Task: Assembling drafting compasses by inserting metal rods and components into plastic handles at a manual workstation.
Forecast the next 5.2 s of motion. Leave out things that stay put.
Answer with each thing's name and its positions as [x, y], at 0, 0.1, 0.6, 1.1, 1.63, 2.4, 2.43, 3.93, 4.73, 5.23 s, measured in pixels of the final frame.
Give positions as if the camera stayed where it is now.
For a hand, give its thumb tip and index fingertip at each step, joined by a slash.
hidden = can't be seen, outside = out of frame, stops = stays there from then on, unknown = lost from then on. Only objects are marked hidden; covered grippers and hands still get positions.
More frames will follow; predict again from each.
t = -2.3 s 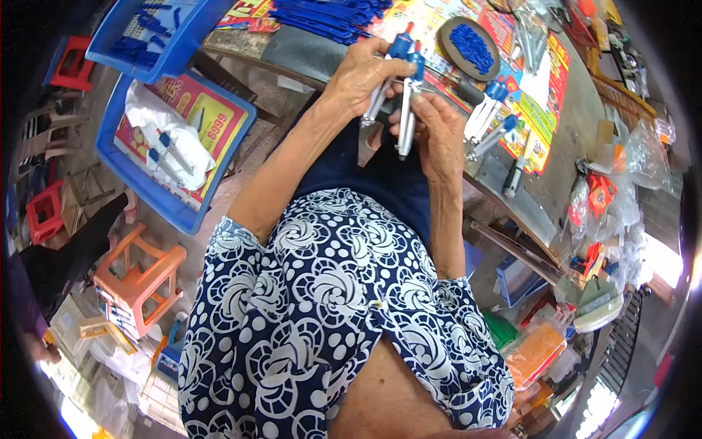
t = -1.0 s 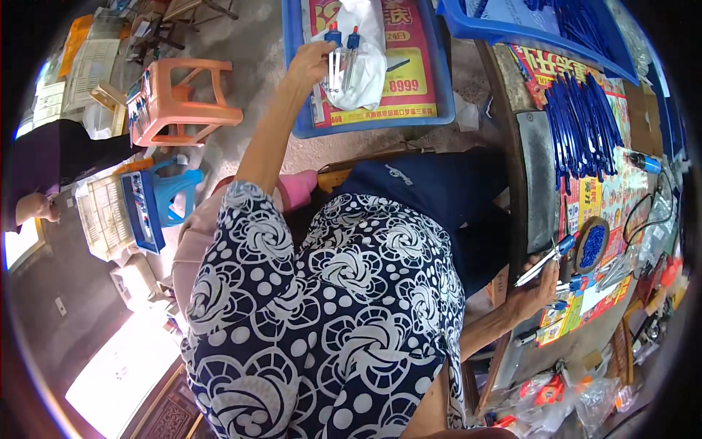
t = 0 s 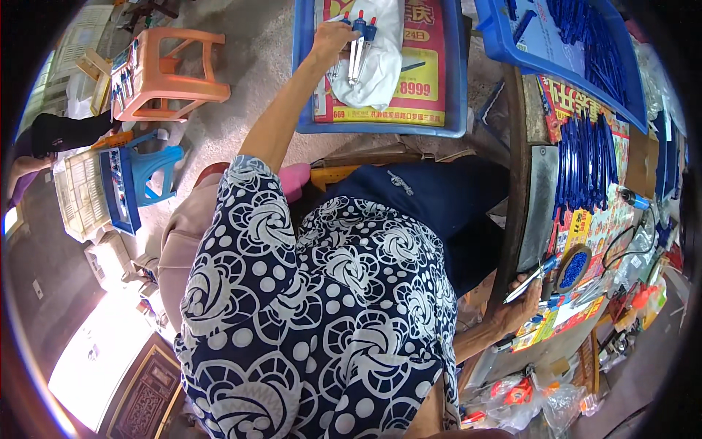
left hand: [359, 36]/[357, 31] [359, 35]/[356, 31] [347, 36]/[346, 34] [342, 36]/[349, 35] [341, 42]/[346, 35] [351, 42]/[350, 36] [352, 43]/[351, 37] [346, 52]/[350, 37] [352, 56]/[351, 38] [344, 43]/[351, 38]

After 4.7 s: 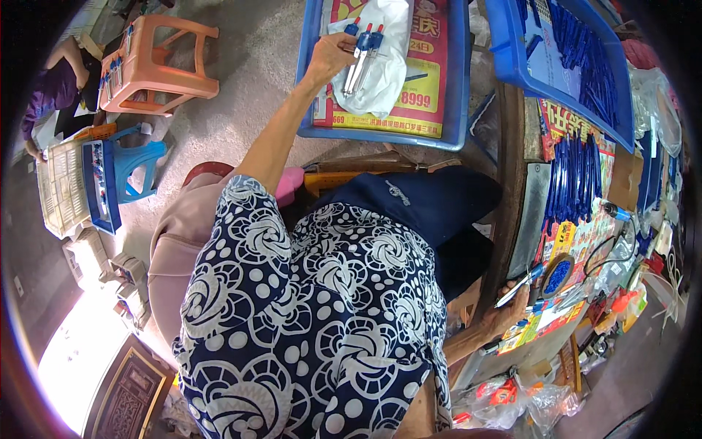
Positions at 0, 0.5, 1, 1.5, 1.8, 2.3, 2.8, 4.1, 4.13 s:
silver compass with blue head and red tip: [522, 283] [522, 284] [523, 283] [521, 288] [530, 284] [531, 286] [541, 285] [556, 303] [556, 303]
silver compass with blue head and red tip: [344, 47] [344, 46] [343, 46] [351, 48] [324, 31] [471, 170] [508, 263] [499, 295] [499, 295]
left hand: [356, 61]/[356, 43] [350, 47]/[356, 43] [355, 54]/[355, 41] [359, 63]/[359, 42] [333, 39]/[332, 23] [465, 170]/[482, 153] [514, 266]/[518, 259] [514, 300]/[512, 296] [514, 299]/[512, 295]

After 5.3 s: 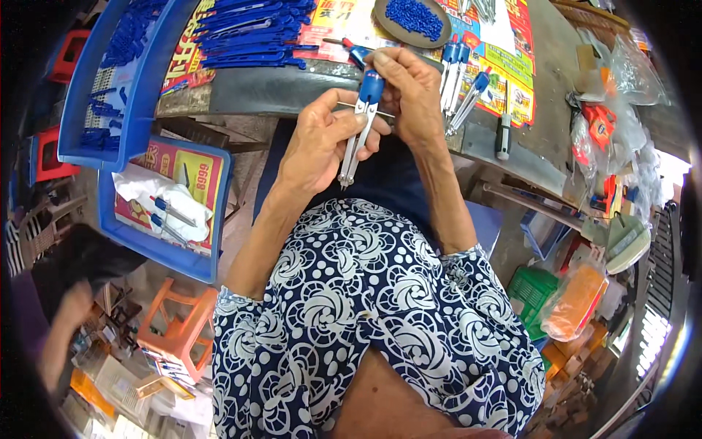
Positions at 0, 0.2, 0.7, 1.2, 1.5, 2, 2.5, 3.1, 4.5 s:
silver compass with blue head and red tip: [362, 121] [363, 117] [361, 119] [360, 128] [340, 130] [347, 117] [334, 113] [316, 117] [315, 108]
screwdriver with black and grey handle: [505, 128] [505, 128] [505, 128] [505, 128] [505, 128] [508, 129] [460, 130] [395, 142] [388, 156]
left hand: [365, 112]/[369, 104] [364, 112]/[368, 102] [329, 91]/[362, 101] [357, 115]/[371, 114] [344, 115]/[348, 111] [350, 101]/[359, 89] [341, 91]/[345, 81] [329, 91]/[326, 81] [328, 102]/[318, 95]
right hand: [382, 57]/[370, 60] [381, 58]/[369, 62] [382, 60]/[365, 61] [379, 73]/[357, 63] [450, 95]/[451, 77] [507, 126]/[515, 110] [472, 129]/[445, 99] [398, 139]/[378, 119] [389, 151]/[371, 130]

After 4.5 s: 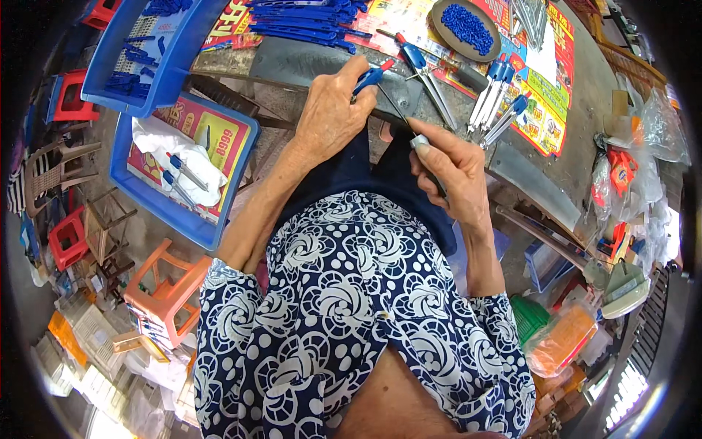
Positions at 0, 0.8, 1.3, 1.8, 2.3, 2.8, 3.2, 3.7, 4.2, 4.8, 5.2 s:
silver compass with blue head and red tip: [360, 90] [341, 84] [360, 85] [347, 85] [357, 89] [353, 86] [360, 88] [361, 94] [364, 100] stops
screwdriver with black and grey handle: [424, 153] [438, 137] [446, 137] [450, 120] [442, 135] [459, 120] [445, 128] [462, 132] [459, 122] [459, 91] [445, 65]
left hand: [375, 87]/[365, 78] [352, 81]/[348, 78] [368, 84]/[361, 82] [359, 85]/[353, 85] [367, 88]/[360, 84] [362, 87]/[356, 84] [369, 91]/[361, 84] [371, 92]/[363, 90] [377, 98]/[371, 97] [383, 92]/[381, 91] [384, 93]/[381, 90]
right hand: [426, 148]/[412, 123] [428, 139]/[412, 121] [428, 148]/[416, 115] [443, 122]/[426, 103] [425, 160]/[422, 128] [460, 113]/[438, 108] [439, 153]/[434, 127] [462, 122]/[447, 131] [454, 146]/[455, 107] [472, 101]/[475, 85] [460, 79]/[467, 42]

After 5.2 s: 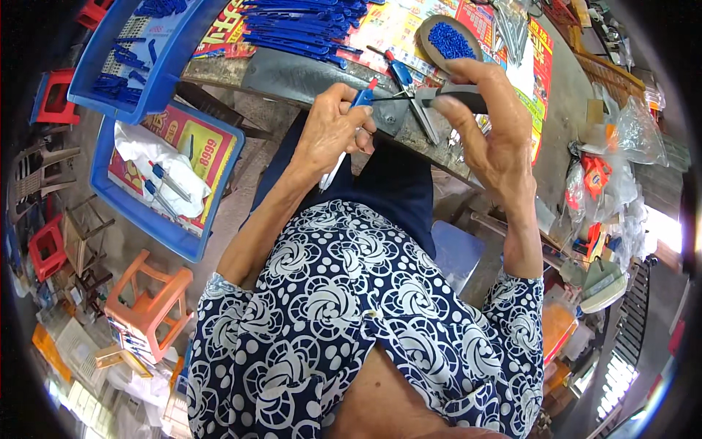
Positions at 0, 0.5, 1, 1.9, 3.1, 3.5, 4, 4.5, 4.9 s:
silver compass with blue head and red tip: [351, 123] [352, 122] [351, 122] [352, 122] [367, 117] [366, 115] [370, 113] stops
screwdriver with black and grey handle: [437, 97] [433, 96] [434, 89] [435, 86] [412, 112] [411, 111] [408, 113] [409, 108] [414, 107]
left hand: [369, 111]/[366, 108] [369, 109]/[367, 105] [369, 108]/[365, 107] [368, 107]/[365, 106] [376, 114]/[375, 103] [376, 115]/[374, 101] stops
right hand: [445, 103]/[454, 70] [452, 106]/[451, 78] [456, 95]/[451, 63] [452, 81]/[452, 57] [387, 110]/[389, 103] [385, 106]/[388, 103] stops

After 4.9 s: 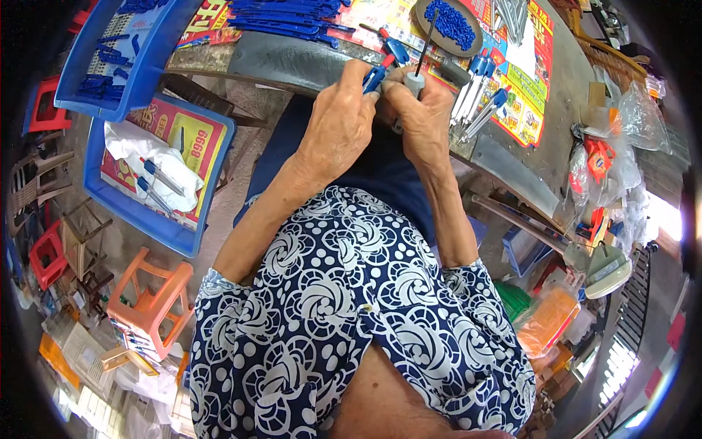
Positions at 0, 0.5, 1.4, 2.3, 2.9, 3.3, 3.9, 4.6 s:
silver compass with blue head and red tip: [367, 90] [368, 91] [349, 82] [354, 109] [354, 104] [351, 93] [349, 91] [354, 88]
screwdriver with black and grey handle: [412, 87] [415, 91] [464, 101] [536, 138] [436, 147] [420, 154] [414, 159] [410, 144]
left hand: [372, 93]/[371, 76] [373, 95]/[372, 78] [359, 77]/[360, 71] [369, 87]/[371, 87] [374, 88]/[372, 85] [367, 89]/[365, 85] [362, 94]/[356, 86] [358, 91]/[351, 86]
right hand: [388, 85]/[385, 86] [391, 88]/[388, 91] [444, 96]/[441, 100] [525, 129]/[522, 129] [443, 146]/[429, 120] [426, 151]/[410, 130] [425, 151]/[402, 135] [406, 156]/[399, 124]

